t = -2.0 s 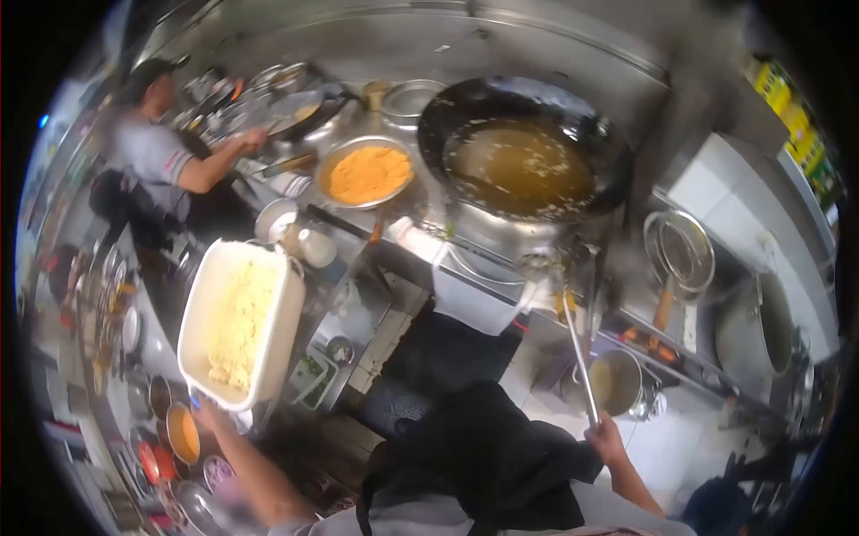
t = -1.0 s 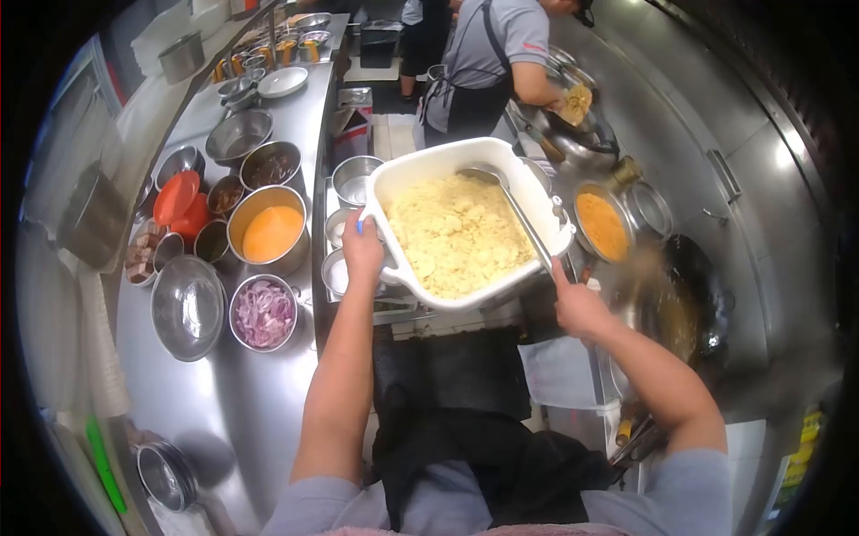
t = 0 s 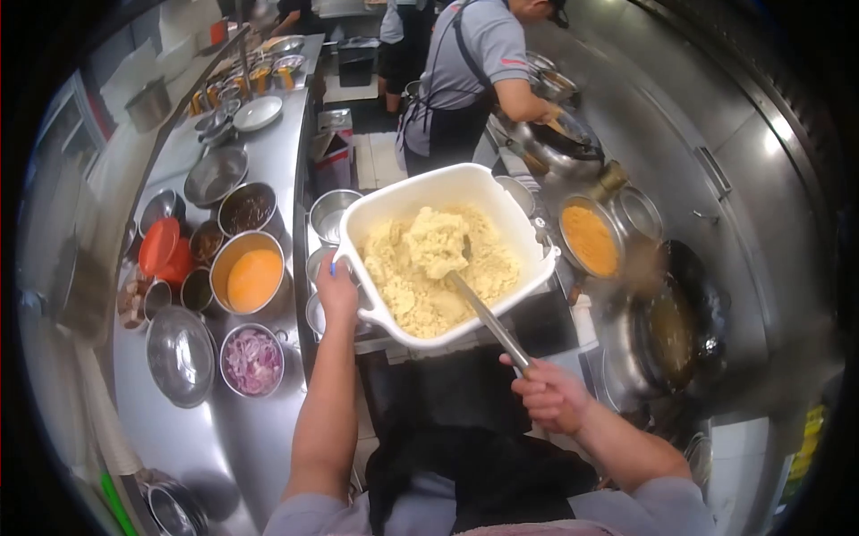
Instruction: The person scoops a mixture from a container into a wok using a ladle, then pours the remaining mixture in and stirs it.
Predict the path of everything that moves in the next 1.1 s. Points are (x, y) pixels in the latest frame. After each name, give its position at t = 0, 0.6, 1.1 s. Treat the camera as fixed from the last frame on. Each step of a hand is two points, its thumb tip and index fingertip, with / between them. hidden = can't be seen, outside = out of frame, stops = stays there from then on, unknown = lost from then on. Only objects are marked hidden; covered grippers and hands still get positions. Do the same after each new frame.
long steel ladle with wooden handle: (481, 308) (508, 327) (654, 343)
right hand: (532, 370)/(507, 356) (536, 386)/(520, 371) (660, 407)/(644, 390)

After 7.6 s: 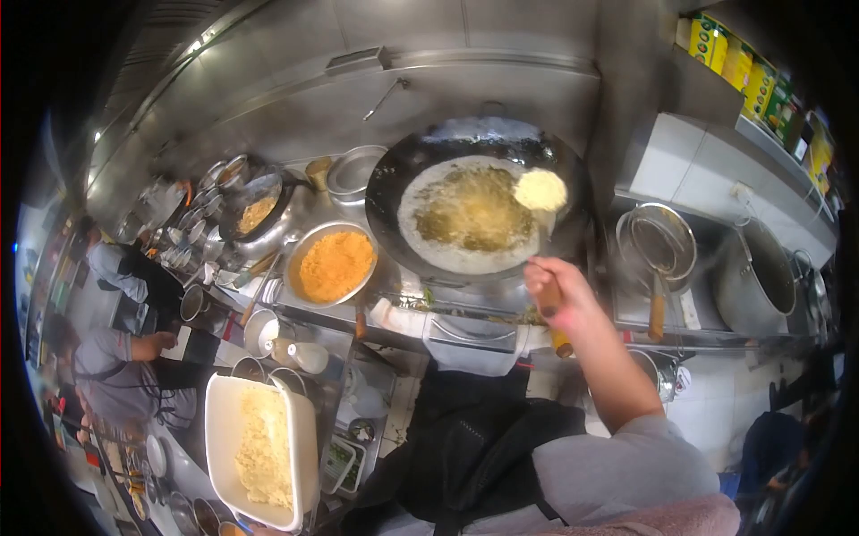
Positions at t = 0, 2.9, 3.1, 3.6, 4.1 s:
long steel ladle with wooden handle: (544, 237) (493, 197) (506, 191) (547, 251) (530, 203)
right hand: (544, 260)/(551, 264) (482, 236)/(492, 217) (496, 227)/(510, 206) (557, 291)/(566, 259) (573, 282)/(563, 241)

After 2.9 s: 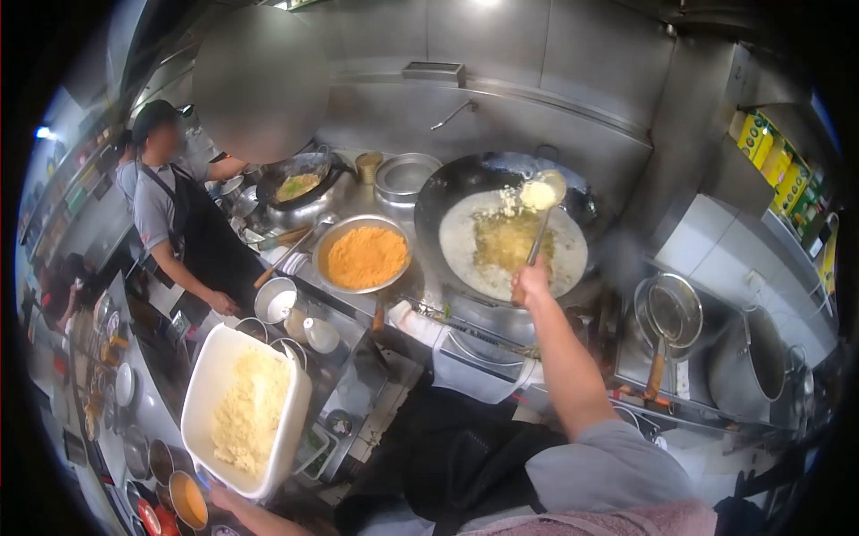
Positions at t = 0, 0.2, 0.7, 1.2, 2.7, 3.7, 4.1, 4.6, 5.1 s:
white plastic tub with blue handle: (246, 409) (246, 407) (245, 410) (246, 410) (246, 408) (221, 433) (217, 436) (218, 439) (222, 428)
long steel ladle with wooden handle: (540, 233) (552, 231) (578, 292) (572, 246) (367, 313) (255, 427) (246, 385) (248, 451) (244, 468)
left hand: (206, 479)/(212, 478) (205, 479)/(213, 479) (205, 470)/(214, 471) (211, 449)/(217, 452) (206, 476)/(210, 475) (212, 476)/(203, 467) stops
right hand: (522, 266)/(533, 251) (536, 261)/(551, 246) (579, 329)/(591, 304) (593, 326)/(593, 287) (443, 416)/(428, 387) (309, 418)/(276, 414) (314, 410)/(278, 393) (280, 487)/(269, 448) (277, 493)/(275, 477)

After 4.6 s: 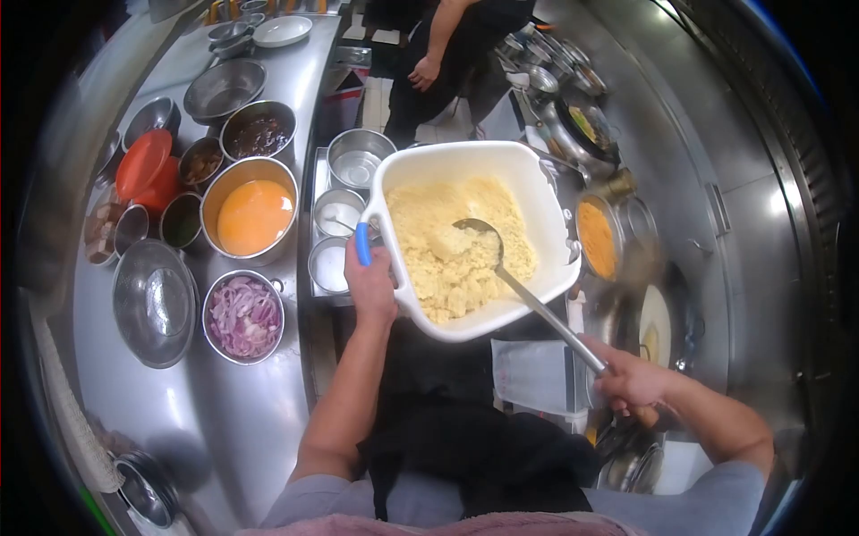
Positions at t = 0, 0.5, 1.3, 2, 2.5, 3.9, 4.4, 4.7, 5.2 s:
white plastic tub with blue handle: (472, 239) (482, 232) (517, 244) (489, 225) (485, 221) (491, 225) (495, 225) (561, 242) (586, 264)
long steel ladle with wooden handle: (536, 306) (520, 317) (622, 354) (685, 411) (678, 392) (692, 411) (682, 394) (650, 307) (641, 289)
left hand: (386, 252)/(372, 230) (384, 250)/(372, 229) (437, 272)/(439, 247) (417, 279)/(416, 259) (416, 285)/(404, 257) (425, 297)/(409, 261) (427, 286)/(418, 255) (502, 262)/(501, 236) (503, 287)/(509, 252)
right hand: (601, 390)/(586, 339) (591, 393)/(558, 363) (630, 411)/(608, 374) (666, 439)/(671, 423) (661, 407)/(666, 401) (655, 440)/(675, 432) (641, 447)/(649, 431) (631, 397)/(655, 366) (650, 388)/(660, 346)

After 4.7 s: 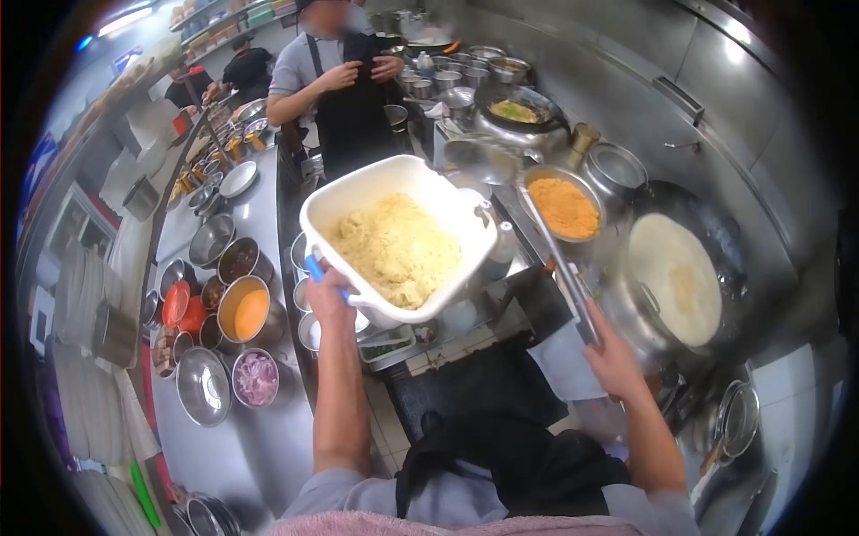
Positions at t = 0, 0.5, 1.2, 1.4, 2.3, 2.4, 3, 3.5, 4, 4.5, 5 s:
white plastic tub with blue handle: (397, 239) (401, 245) (502, 276) (534, 293) (579, 388) (604, 378) (605, 311) (561, 352) (570, 343) (613, 373) (605, 404)
long steel ladle with wooden handle: (550, 241) (482, 233) (584, 294) (613, 321) (625, 454) (654, 439) (738, 327) (714, 314) (734, 324) (642, 388) (643, 383)
left hand: (341, 277)/(337, 261) (325, 293)/(325, 269) (405, 293)/(419, 265) (442, 301)/(456, 273) (507, 414)/(510, 387) (531, 408)/(531, 381) (532, 323)/(531, 301) (495, 350)/(499, 332) (511, 346)/(515, 327) (545, 402)/(547, 369) (549, 423)/(550, 400)
right hand: (591, 349)/(600, 300) (571, 330)/(543, 276) (652, 394)/(635, 345) (635, 427)/(642, 377) (650, 502)/(631, 478) (670, 492)/(655, 467) (718, 361)/(719, 346) (700, 337)/(712, 323) (710, 379)/(731, 353) (645, 470)/(659, 438) (655, 457)/(663, 422)

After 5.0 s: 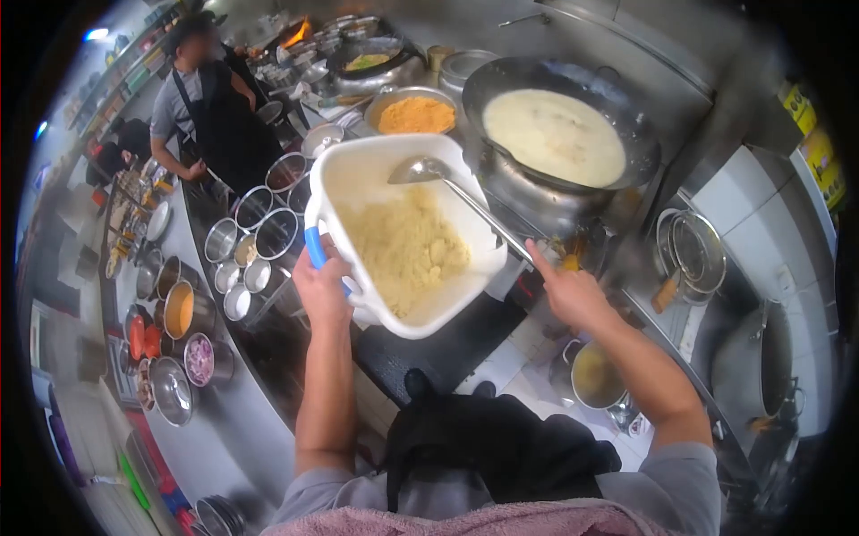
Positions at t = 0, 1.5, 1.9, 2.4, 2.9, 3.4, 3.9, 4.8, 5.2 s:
white plastic tub with blue handle: (405, 232) (431, 25) (465, 29) (494, 21) (557, 34) (590, 42) (593, 29) (585, 7) (563, 11)
long steel ladle with wooden handle: (481, 212) (542, 77) (597, 132) (608, 94) (575, 78) (606, 82) (603, 81) (601, 76) (617, 86)
left hand: (339, 262)/(336, 242) (375, 26)/(375, 22) (418, 9)/(419, 7) outside (545, 13)/(542, 6) (575, 25)/(571, 9) (586, 24)/(583, 11) (583, 10)/outside outside
right hand: (553, 294)/(534, 248) (572, 135)/(554, 115) (596, 164)/(595, 156) (605, 164)/(617, 129) (576, 124)/(585, 99) (594, 116)/(611, 98) (582, 109)/(602, 95) (573, 98)/(595, 91) (602, 126)/(617, 112)

